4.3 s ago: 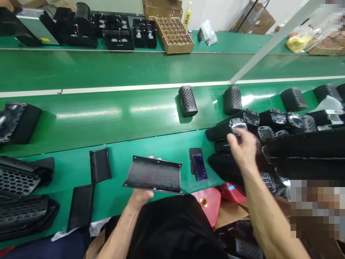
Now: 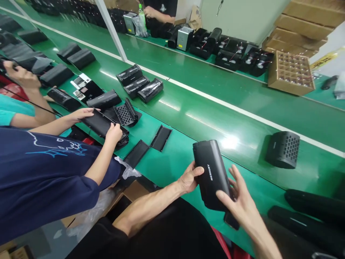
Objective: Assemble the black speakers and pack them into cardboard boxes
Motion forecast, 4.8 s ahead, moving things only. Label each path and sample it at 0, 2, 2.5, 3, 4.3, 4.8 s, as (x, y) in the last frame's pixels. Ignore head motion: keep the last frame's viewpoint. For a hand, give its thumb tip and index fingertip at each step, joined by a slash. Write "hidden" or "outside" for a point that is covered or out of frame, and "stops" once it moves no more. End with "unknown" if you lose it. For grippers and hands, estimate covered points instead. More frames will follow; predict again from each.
black curved grille cover: (197, 167) (206, 191) (205, 191) (201, 190) (211, 214) (205, 201)
black speaker body: (213, 175) (205, 194) (205, 194) (201, 193) (216, 202) (205, 202)
left hand: (203, 168)/(209, 162) (196, 170)/(187, 168) (195, 169)/(187, 172) unknown

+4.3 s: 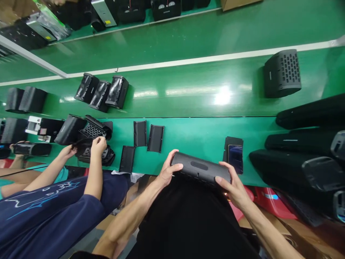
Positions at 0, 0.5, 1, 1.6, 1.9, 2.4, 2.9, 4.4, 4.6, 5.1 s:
black curved grille cover: (199, 181) (198, 170) (197, 150) (222, 76) (236, 80) stops
black speaker body: (201, 169) (198, 170) (196, 152) (219, 80) (232, 83) stops
black curved grille cover: (156, 138) (156, 138) (156, 138) (156, 138) (161, 138) (188, 163) (192, 171) (195, 172) (195, 170) (193, 166)
right hand: (216, 175)/(218, 164) (211, 163)/(211, 164) (212, 155)/(210, 150) (217, 102)/(221, 107) (167, 145)/(170, 144) (200, 155)/(197, 155) (206, 162)/(207, 167) (212, 163)/(207, 158) (211, 161)/(207, 156) (211, 156)/(207, 156)

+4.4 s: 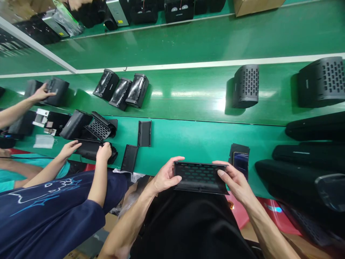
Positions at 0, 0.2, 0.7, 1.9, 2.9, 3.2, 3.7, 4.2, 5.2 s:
black curved grille cover: (200, 178) (200, 176) (197, 172) (125, 156) (189, 174) (179, 176) (180, 172) (175, 168) (196, 202)
black speaker body: (137, 91) (137, 91) (137, 91) (141, 90) (213, 184) (190, 183) (184, 180) (180, 180) (195, 196)
left hand: (182, 178)/(183, 159) (182, 177)/(183, 158) (180, 172)/(182, 156) (115, 157)/(145, 153) (196, 175)/(209, 160) (189, 176)/(202, 160) (190, 173)/(199, 156) (186, 172)/(196, 159) (177, 185)/(176, 160)
right hand: (218, 170)/(212, 164) (217, 168)/(212, 162) (217, 162)/(212, 162) (149, 90)/(152, 95) (219, 176)/(228, 144) (205, 173)/(214, 144) (201, 168)/(210, 141) (202, 176)/(213, 145) (216, 200)/(220, 180)

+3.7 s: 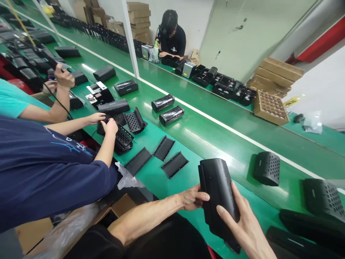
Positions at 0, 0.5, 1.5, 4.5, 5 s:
black curved grille cover: (204, 193) (206, 189) (222, 233) (216, 206) (244, 146)
black speaker body: (220, 198) (222, 195) (226, 220) (214, 207) (241, 146)
left hand: (210, 200)/(218, 190) (212, 196)/(218, 191) (190, 206)/(189, 184) (196, 186)/(191, 185) unknown
right hand: (222, 201)/(233, 181) (221, 209)/(235, 187) (222, 246)/(224, 228) (218, 228)/(212, 223) (238, 157)/(237, 161)

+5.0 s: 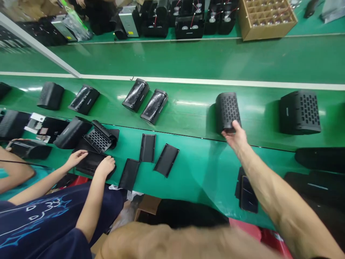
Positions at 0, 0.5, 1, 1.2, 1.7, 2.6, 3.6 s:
black curved grille cover: (231, 111) (245, 106) stops
black speaker body: (227, 112) (240, 107) stops
black curved grille cover: (167, 160) (167, 160) (171, 163) (174, 168) (178, 165) (196, 200) (199, 197)
right hand: (231, 120)/(232, 125) (236, 125)/(232, 131) (177, 162)/(182, 165) (181, 164)/(188, 166) (194, 171)/(195, 172) (215, 187)/(211, 184) (214, 184)/(210, 182)

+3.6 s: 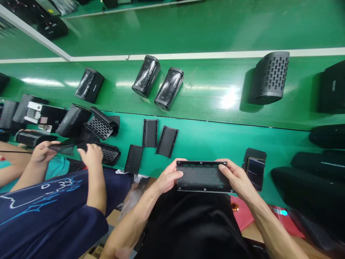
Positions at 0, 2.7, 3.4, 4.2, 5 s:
black curved grille cover: (204, 176) (200, 175) (208, 172) (206, 170) (201, 167)
left hand: (185, 175)/(186, 162) (180, 173)/(187, 158) (189, 176)/(186, 177) (184, 176)/(186, 172) (183, 160)/(185, 162)

